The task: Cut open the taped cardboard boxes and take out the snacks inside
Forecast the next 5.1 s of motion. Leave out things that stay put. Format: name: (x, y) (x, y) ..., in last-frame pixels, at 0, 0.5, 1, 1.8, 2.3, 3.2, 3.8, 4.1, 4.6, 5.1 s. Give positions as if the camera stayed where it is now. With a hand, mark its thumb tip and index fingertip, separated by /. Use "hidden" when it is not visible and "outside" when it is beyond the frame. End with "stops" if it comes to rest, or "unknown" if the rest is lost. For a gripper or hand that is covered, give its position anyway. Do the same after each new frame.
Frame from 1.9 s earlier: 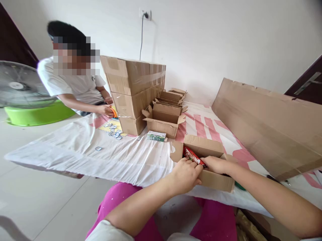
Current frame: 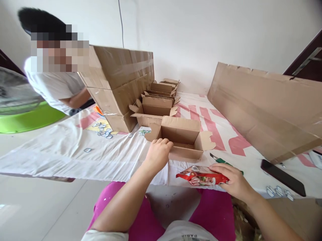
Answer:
red snack bag: (202, 177) (205, 163) (198, 163) stops
left hand: (166, 150)/(172, 148) (208, 178)/(210, 175) (208, 176)/(213, 167) (203, 183)/(208, 158) (206, 186)/(213, 178) (207, 189)/(211, 186) (207, 185)/(212, 178) (207, 183)/(214, 182) (204, 175)/(206, 176) (206, 179)/(211, 177)
right hand: (217, 177)/(210, 169) (214, 166)/(213, 157) (209, 169)/(206, 167) (216, 174)/(216, 179) (240, 188)/(243, 196) (237, 192)/(238, 198) (209, 213)/(216, 217) (201, 216)/(212, 218) (209, 197)/(211, 200) (207, 181)/(205, 179)

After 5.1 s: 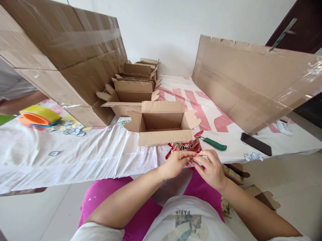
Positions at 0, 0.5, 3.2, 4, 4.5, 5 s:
red snack bag: (184, 146) (184, 146) (184, 146) (183, 136) (181, 108) (168, 149)
open small cardboard box: (163, 123) (163, 123) (128, 124) stops
left hand: (194, 159)/(198, 156) (197, 162)/(199, 155) (135, 136)/(142, 124) (174, 142)/(172, 139) (176, 112)/(172, 109) unknown
right hand: (195, 161)/(193, 159) (208, 156)/(207, 158) (225, 170)/(223, 170) (188, 141)/(190, 136) (185, 113)/(186, 112) (180, 148)/(176, 141)

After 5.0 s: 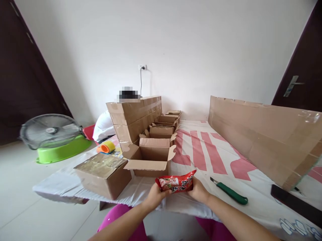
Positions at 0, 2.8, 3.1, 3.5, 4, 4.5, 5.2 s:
red snack bag: (176, 183) (156, 168) (159, 160) (160, 158) (159, 159) (153, 159) (153, 155)
open small cardboard box: (151, 159) (151, 159) (151, 159) (151, 159) (159, 144) (157, 143) (157, 140)
empty open cardboard box: (160, 133) (160, 133) (160, 133) (160, 133) (160, 133) (161, 128) (162, 126)
right hand: (189, 187)/(186, 179) (170, 125)/(172, 122) (176, 122)/(177, 120) (174, 135)/(174, 132) (168, 159)/(161, 147) (166, 154)/(157, 144) (165, 150)/(157, 141)

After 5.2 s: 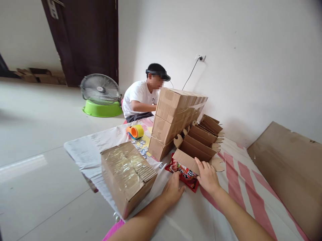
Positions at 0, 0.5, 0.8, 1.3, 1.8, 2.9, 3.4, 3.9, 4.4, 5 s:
red snack bag: (183, 172) (189, 168) stops
taped small cardboard box: (128, 176) (128, 176) (128, 176) (128, 176) (151, 192) outside outside outside outside outside
left hand: (183, 188)/(182, 174) (185, 191)/(184, 171) (182, 191)/(185, 182) (155, 189)/(157, 183) (136, 162)/(137, 167) outside/(217, 236) outside/(218, 235) outside/(217, 236) outside/(217, 234) outside/(217, 236)
right hand: (200, 174)/(196, 158) (202, 171)/(200, 156) (187, 218)/(182, 202) outside (189, 240)/(189, 216) outside outside outside/(265, 228) outside/(226, 222) outside

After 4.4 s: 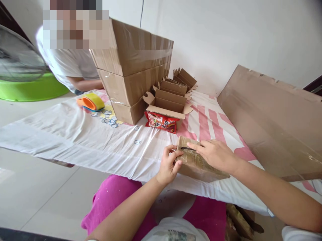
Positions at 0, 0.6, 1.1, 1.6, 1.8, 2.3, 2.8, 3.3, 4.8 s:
taped small cardboard box: (199, 161) (204, 160) (203, 160) (205, 160) stops
green utility knife: (194, 147) (227, 160) (215, 157) (241, 163) (248, 159) (236, 165) (235, 164) (245, 169) (236, 187)
left hand: (180, 161)/(183, 153) (181, 161)/(183, 154) (181, 161)/(183, 153) (182, 160)/(184, 153) (182, 159)/(184, 152) (180, 161)/(180, 153) (179, 161)/(180, 153) (175, 155)/(175, 154) (208, 195)/(204, 193)
right hand: (202, 150)/(189, 145) (236, 160)/(222, 158) (221, 158)/(209, 155) (248, 163)/(236, 156) (251, 161)/(239, 153) (226, 171)/(227, 159) (227, 171)/(227, 160) (238, 160)/(236, 155) (207, 194)/(207, 200)

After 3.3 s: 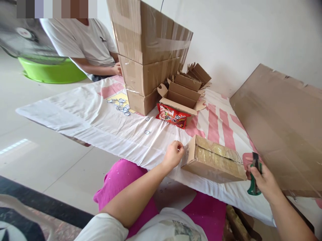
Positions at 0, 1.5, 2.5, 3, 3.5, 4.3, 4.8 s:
green utility knife: (255, 174) (244, 192) stops
left hand: (182, 149)/(183, 149) (213, 193)/(209, 190) (206, 191)/(208, 192) (192, 158)/(191, 149) (195, 160)/(195, 148) (194, 160)/(197, 156) (195, 160)/(197, 156)
right hand: (249, 164)/(246, 159) (212, 192)/(212, 198) (281, 214)/(281, 213) (273, 184)/(267, 180) (241, 172)/(243, 167) (234, 164)/(232, 155) (228, 156)/(224, 159)

